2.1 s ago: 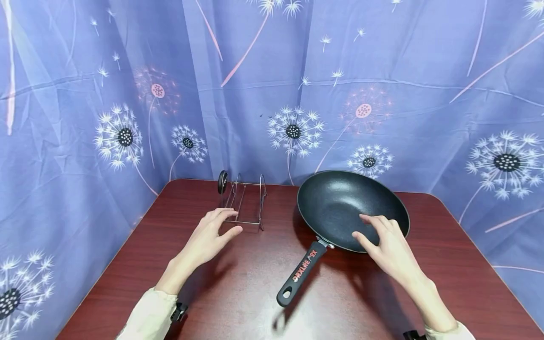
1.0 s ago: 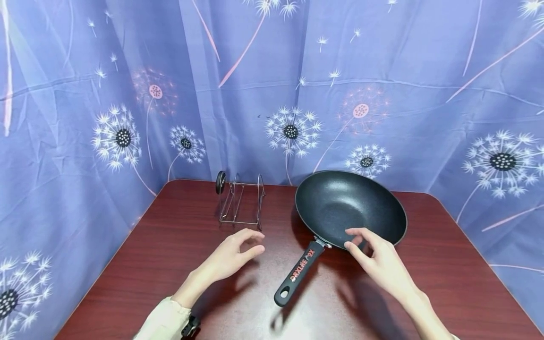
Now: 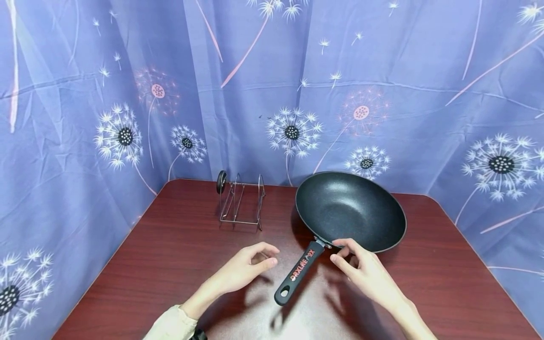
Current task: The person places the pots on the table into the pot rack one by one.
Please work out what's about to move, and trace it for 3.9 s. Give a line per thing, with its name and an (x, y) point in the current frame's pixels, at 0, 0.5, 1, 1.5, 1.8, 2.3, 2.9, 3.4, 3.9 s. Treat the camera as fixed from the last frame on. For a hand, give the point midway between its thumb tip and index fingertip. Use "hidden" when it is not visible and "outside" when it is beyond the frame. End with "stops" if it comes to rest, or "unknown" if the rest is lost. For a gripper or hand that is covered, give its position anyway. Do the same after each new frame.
left hand: (281, 257) (284, 262) (289, 268) (291, 270) (295, 273) (299, 275) (304, 274) stops
right hand: (335, 250) (330, 254) (325, 254) (320, 253) (319, 252) (317, 250) stops

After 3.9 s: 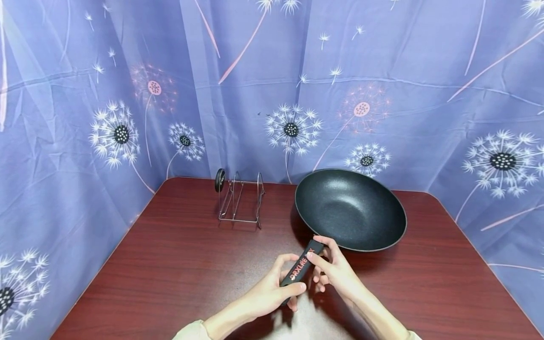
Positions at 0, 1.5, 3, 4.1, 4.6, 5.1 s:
black wok with long handle: (347, 212) (347, 213) (344, 198) (334, 176) (332, 169) (326, 158)
left hand: (305, 272) (308, 275) (304, 268) (297, 263) (295, 261) (293, 261)
right hand: (313, 246) (313, 247) (307, 240) (300, 230) (297, 227) (293, 224)

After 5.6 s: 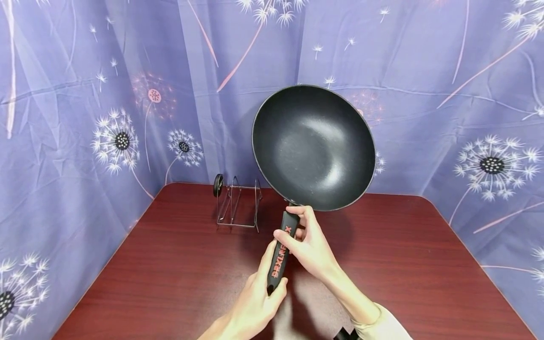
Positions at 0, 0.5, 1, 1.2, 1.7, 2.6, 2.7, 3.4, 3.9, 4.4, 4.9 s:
black wok with long handle: (312, 153) (301, 148) (291, 145) (286, 142) (274, 138) (258, 141) (258, 141) (239, 134) (225, 126) (225, 117) (224, 126)
left hand: (285, 259) (278, 258) (272, 257) (269, 257) (260, 258) (254, 267) (254, 269) (257, 269) (249, 269) (246, 270) (242, 270)
right hand: (284, 221) (275, 220) (269, 218) (266, 218) (256, 219) (250, 226) (250, 226) (244, 227) (236, 229) stops

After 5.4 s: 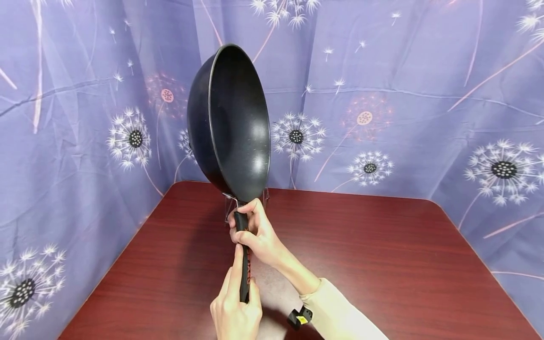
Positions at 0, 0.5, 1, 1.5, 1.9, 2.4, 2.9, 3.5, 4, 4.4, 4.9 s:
black wok with long handle: (230, 131) (229, 139) (233, 145) (233, 151) (233, 151) (239, 153) (242, 155) (248, 159) (259, 169) (263, 172) (265, 173)
left hand: (248, 265) (247, 266) (249, 266) (250, 267) (249, 267) (251, 266) (255, 266) (262, 266) (268, 270) stops
right hand: (239, 223) (238, 226) (241, 228) (241, 230) (241, 227) (243, 227) (245, 227) (251, 228) (259, 234) stops

